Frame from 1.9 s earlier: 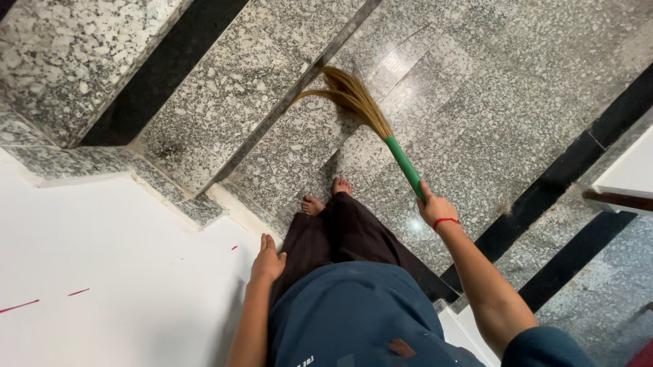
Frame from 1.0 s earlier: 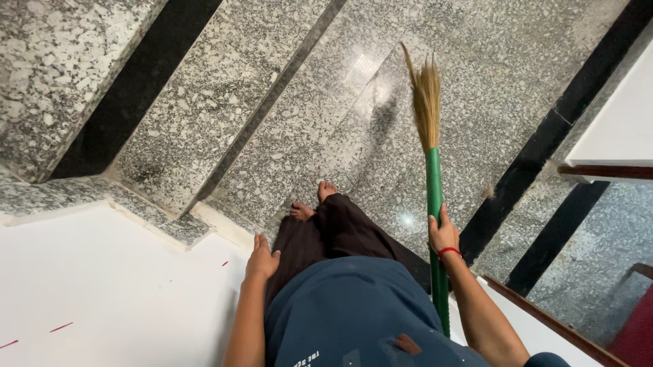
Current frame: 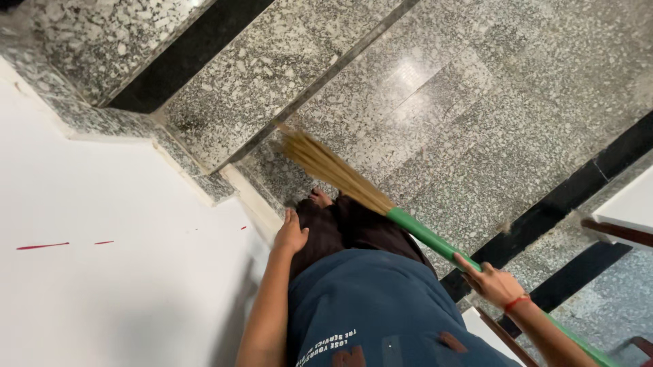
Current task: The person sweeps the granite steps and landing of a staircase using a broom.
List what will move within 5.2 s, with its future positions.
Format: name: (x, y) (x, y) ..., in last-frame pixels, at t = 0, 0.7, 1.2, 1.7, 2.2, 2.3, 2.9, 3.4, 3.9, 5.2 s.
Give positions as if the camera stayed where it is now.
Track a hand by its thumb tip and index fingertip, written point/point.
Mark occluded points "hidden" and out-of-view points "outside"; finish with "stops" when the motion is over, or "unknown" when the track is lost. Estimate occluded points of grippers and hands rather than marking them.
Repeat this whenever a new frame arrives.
grass broom with green handle: (410, 224) (436, 186) (386, 226) (405, 177) (447, 142) (458, 129) (477, 78) (450, 69) (453, 91) (458, 142)
left hand: (307, 228)/(291, 208) (301, 233)/(285, 215) (308, 225)/(292, 207) (305, 228)/(289, 209) (304, 216)/(287, 199) (304, 212)/(287, 193) (309, 209)/(291, 191) (306, 189)/(290, 168) (310, 176)/(298, 154) (334, 157)/(331, 133)
right hand: (465, 280)/(454, 256) (450, 236)/(454, 215) (439, 264)/(422, 248) (435, 219)/(428, 202) (461, 185)/(461, 166) (467, 174)/(470, 156) (461, 118)/(475, 105) (432, 92)/(437, 93) (446, 105)/(446, 106) (425, 206)/(448, 189)

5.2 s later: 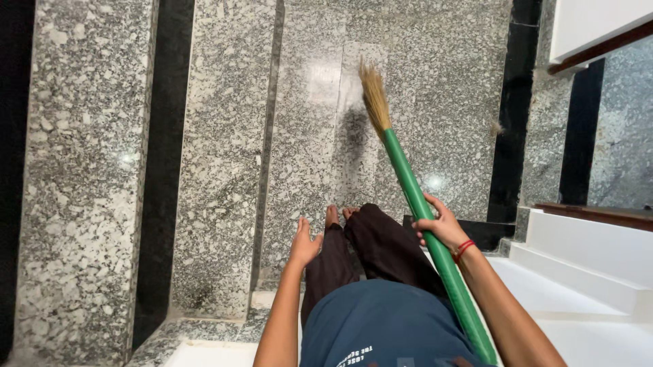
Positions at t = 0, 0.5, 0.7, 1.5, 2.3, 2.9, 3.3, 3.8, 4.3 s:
grass broom with green handle: (397, 157) (359, 195) (397, 185) (400, 175) (407, 130) (367, 86) (438, 83) (469, 153) (468, 182)
left hand: (321, 233)/(303, 216) (304, 232)/(286, 216) (307, 235)/(287, 219) (304, 234)/(287, 217) (320, 196)/(299, 182) (327, 182)/(304, 168) (340, 177)/(318, 164) (348, 189)/(331, 173) (350, 200)/(337, 184)
right hand: (417, 227)/(422, 194) (399, 250)/(393, 219) (427, 241)/(425, 210) (419, 230)/(421, 200) (427, 176)/(427, 151) (393, 124)/(389, 105) (456, 135)/(459, 111) (482, 228)/(492, 196) (486, 258)/(494, 224)

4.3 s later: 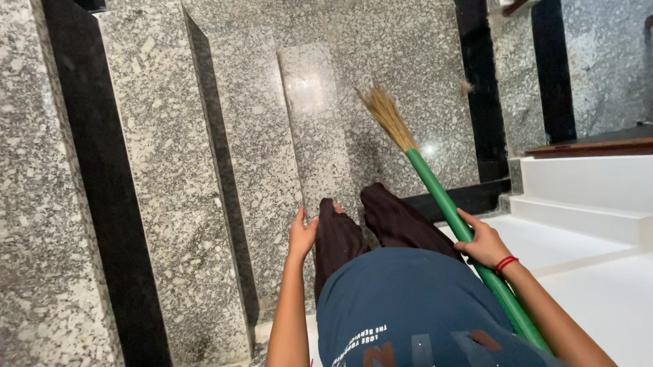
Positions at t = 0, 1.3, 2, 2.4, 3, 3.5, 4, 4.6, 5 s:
grass broom with green handle: (424, 173) (411, 152) (415, 149) (412, 144) (443, 166) (449, 226) (445, 225) (436, 229) (433, 234)
left hand: (316, 219)/(302, 206) (367, 245)/(353, 245) (382, 247)/(370, 247) (388, 234)/(377, 236) (435, 239)/(425, 241) (443, 269)/(433, 280) (448, 260)/(432, 274) stops
right hand: (459, 248)/(460, 209) (487, 181)/(463, 160) (474, 167)/(469, 146) (459, 157)/(453, 141) (499, 175)/(495, 165) (496, 207)/(474, 201) (485, 217)/(467, 210) (468, 218)/(453, 215) (465, 224)/(449, 218)

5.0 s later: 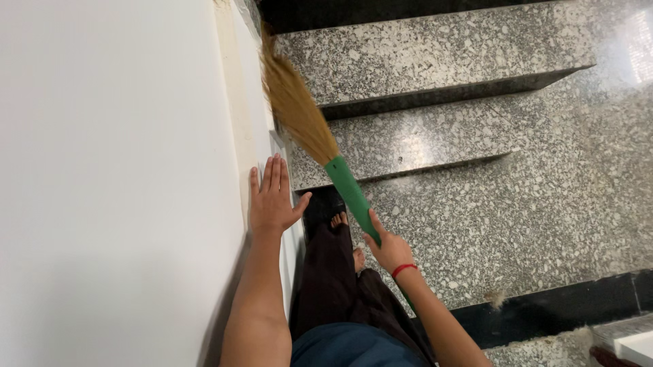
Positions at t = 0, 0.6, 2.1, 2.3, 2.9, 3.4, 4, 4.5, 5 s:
grass broom with green handle: (345, 181) (359, 179) (375, 183) (417, 176) (365, 189) (458, 161) (375, 189) (440, 173) (377, 185)
right hand: (365, 237)/(373, 209) (374, 231)/(384, 205) (395, 249)/(399, 216) (422, 237)/(434, 207) (390, 250)/(388, 220) (453, 220)/(468, 193) (395, 247)/(395, 219) (432, 239)/(447, 212) (394, 245)/(395, 219)

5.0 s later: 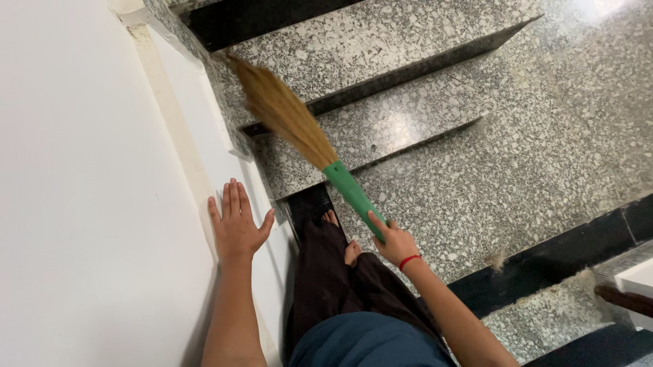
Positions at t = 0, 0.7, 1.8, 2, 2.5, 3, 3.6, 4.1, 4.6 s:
grass broom with green handle: (345, 182) (342, 189) (451, 118) (465, 118) (504, 101) (557, 79) (619, 71) (637, 81) (594, 104)
left hand: (272, 210)/(237, 182) (269, 208)/(236, 182) (260, 213)/(228, 190) (302, 171)/(274, 147) (374, 102)/(350, 75) (452, 95)/(427, 70) (484, 99)/(462, 75) (491, 95)/(467, 73) (489, 101)/(457, 90)
right hand: (373, 239)/(370, 212) (375, 242)/(368, 218) (471, 172)/(472, 149) (480, 172)/(482, 149) (518, 154)/(522, 131) (573, 130)/(577, 106) (616, 119)/(630, 97) (633, 135)/(649, 119) outside/(623, 163)

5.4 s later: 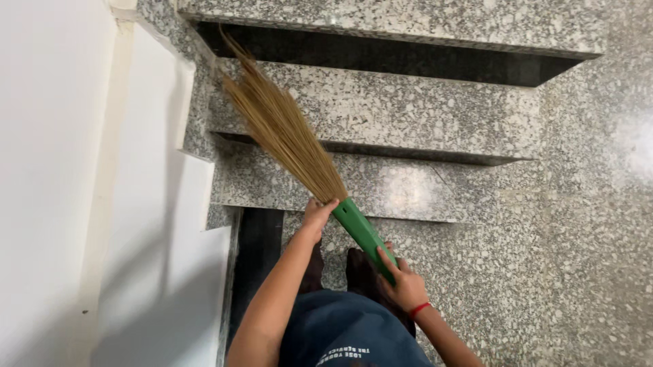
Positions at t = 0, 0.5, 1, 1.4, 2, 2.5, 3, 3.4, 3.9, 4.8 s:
grass broom with green handle: (356, 222) (296, 203) (374, 204) (450, 215) (559, 250) (402, 250) (298, 209) (358, 210) (469, 226) (513, 303)
left hand: (337, 199)/(327, 196) (246, 238)/(234, 233) (282, 236)/(269, 225) (332, 229)/(317, 218) (352, 234)/(340, 223) (335, 227)/(324, 217) (269, 234)/(262, 225) (287, 231)/(279, 220) (339, 231)/(329, 220) (334, 261)/(327, 250)
right hand: (380, 279)/(381, 249) (306, 246)/(308, 222) (371, 247)/(383, 228) (442, 256)/(456, 241) (538, 273)/(560, 268) (415, 303)/(421, 280) (312, 248)/(313, 225) (361, 253)/(371, 232) (459, 265)/(474, 251) (494, 340)/(517, 331)

